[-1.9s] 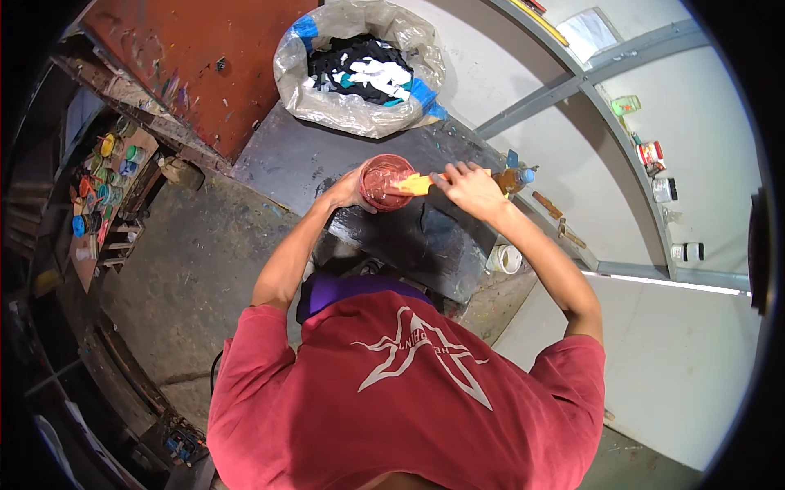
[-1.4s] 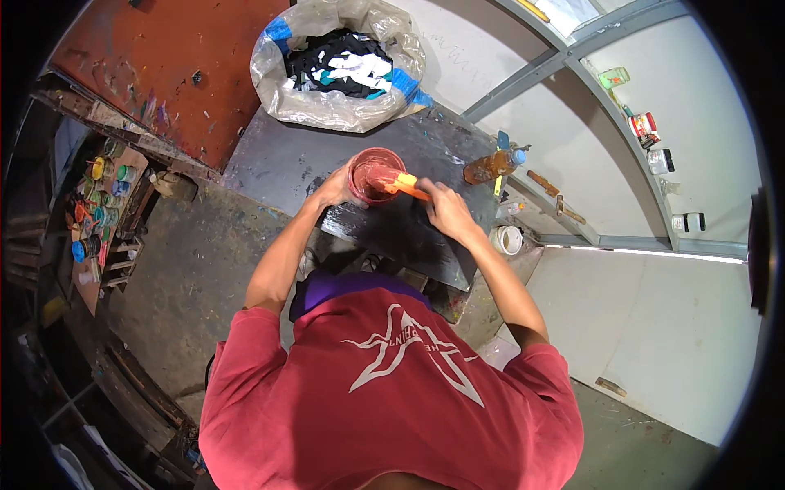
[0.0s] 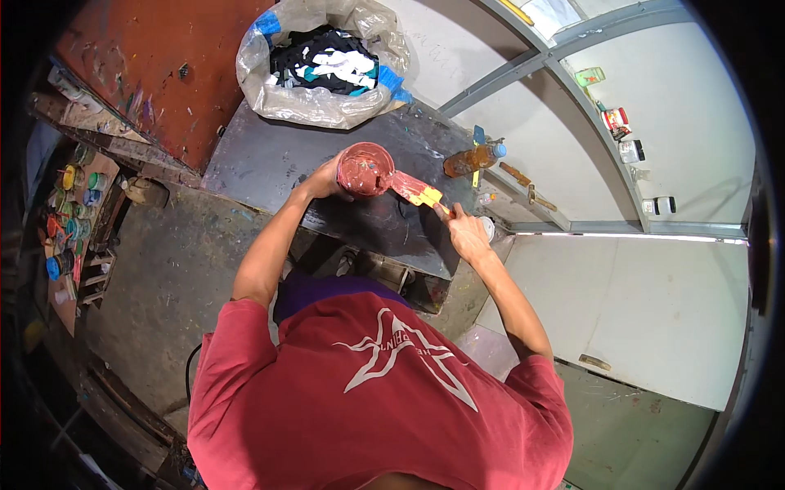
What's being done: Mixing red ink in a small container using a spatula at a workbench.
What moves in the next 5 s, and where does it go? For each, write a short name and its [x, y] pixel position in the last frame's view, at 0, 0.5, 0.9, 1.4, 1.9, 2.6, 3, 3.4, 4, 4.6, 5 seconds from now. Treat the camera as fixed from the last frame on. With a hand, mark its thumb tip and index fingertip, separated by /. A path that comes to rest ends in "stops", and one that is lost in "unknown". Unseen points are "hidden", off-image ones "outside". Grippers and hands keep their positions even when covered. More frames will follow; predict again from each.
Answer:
yellow-orange spatula: [424, 195] [410, 161] [390, 141] [365, 126] [336, 151] [336, 176] [375, 184] [442, 179] [409, 196] [443, 208] [417, 154]
left hand: [352, 201]/[359, 149] [354, 203]/[353, 154] [354, 204]/[341, 161] [361, 206]/[340, 160] [362, 202]/[339, 160] [323, 167]/[319, 181] [362, 193]/[343, 160] [365, 204]/[341, 158] [361, 199]/[337, 148] [341, 196]/[324, 152] [372, 203]/[352, 152]
right hand: [455, 224]/[438, 205] [433, 186]/[429, 172] [425, 153]/[413, 143] [386, 101]/[383, 100] [344, 143]/[350, 140] [327, 183]/[332, 183] [352, 192]/[362, 196] [468, 209]/[458, 185] [440, 227]/[425, 201] [475, 235]/[458, 210] [466, 174]/[446, 148]

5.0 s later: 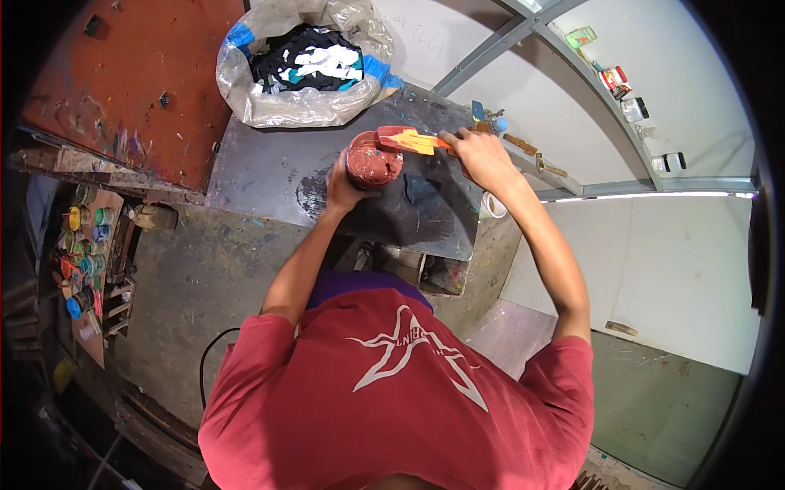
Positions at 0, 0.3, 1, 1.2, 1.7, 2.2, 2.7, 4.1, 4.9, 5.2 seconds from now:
yellow-orange spatula: [416, 142] [387, 173] [399, 148] [399, 141] [400, 146] [400, 170] [409, 157] [397, 169] [403, 169] [404, 169]
right hand: [469, 155]/[444, 131] [424, 185]/[418, 178] [431, 146]/[430, 143] [435, 146]/[433, 140] [431, 159]/[435, 157] [425, 161]/[425, 160] [457, 180]/[436, 157] [427, 196]/[416, 173] [434, 194]/[424, 175] [432, 194]/[423, 175]

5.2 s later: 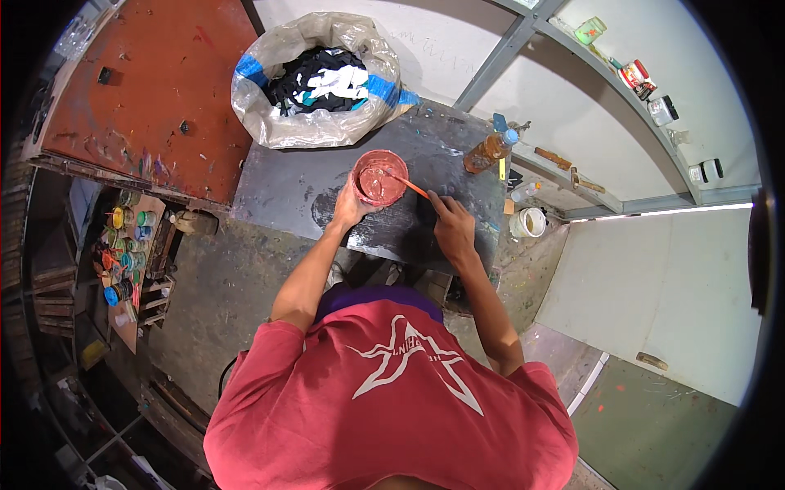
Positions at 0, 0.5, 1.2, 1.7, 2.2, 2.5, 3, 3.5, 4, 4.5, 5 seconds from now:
yellow-orange spatula: [411, 186] [427, 204] [396, 167] [413, 181] [412, 180] [410, 189] [411, 186] [411, 182] [415, 172] [417, 190] [417, 189]
left hand: [383, 209]/[362, 167] [382, 208]/[363, 166] [383, 206]/[365, 165] [383, 207]/[366, 166] [375, 209]/[361, 168] [369, 207]/[353, 173] [377, 215]/[351, 180] stops
right hand: [441, 211]/[429, 192] [457, 226]/[453, 209] [409, 181]/[412, 181] [452, 188]/[440, 176] [442, 210]/[434, 188] [442, 213]/[431, 191] [438, 209]/[430, 186] [442, 209]/[431, 185] [451, 197]/[442, 177] [447, 208]/[441, 193] [441, 219]/[434, 196]

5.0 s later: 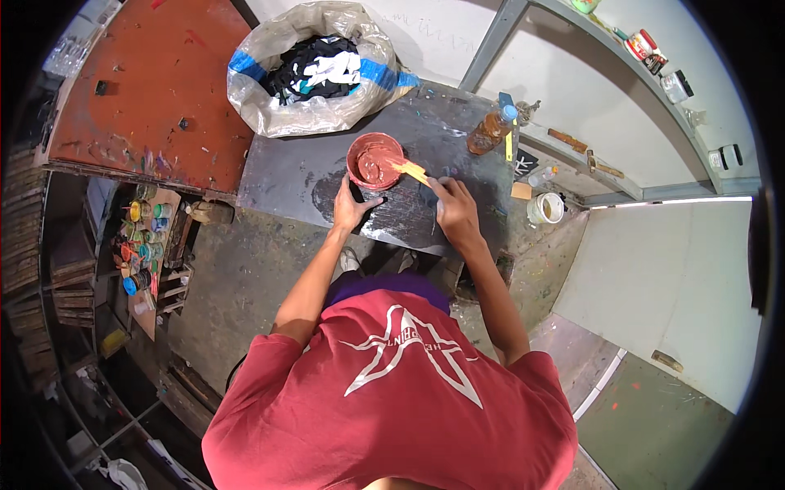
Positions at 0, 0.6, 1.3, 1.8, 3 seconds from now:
yellow-orange spatula: [413, 171] [440, 180] [444, 193] [532, 149] [510, 127]
left hand: [382, 201]/[350, 169] [382, 202]/[347, 173] [385, 208]/[351, 185] [383, 215]/[348, 192] [426, 215]/[426, 184]
right hand: [440, 201]/[432, 178] [472, 211]/[464, 194] [464, 213]/[462, 201] [529, 166]/[527, 163] [445, 212]/[439, 200]

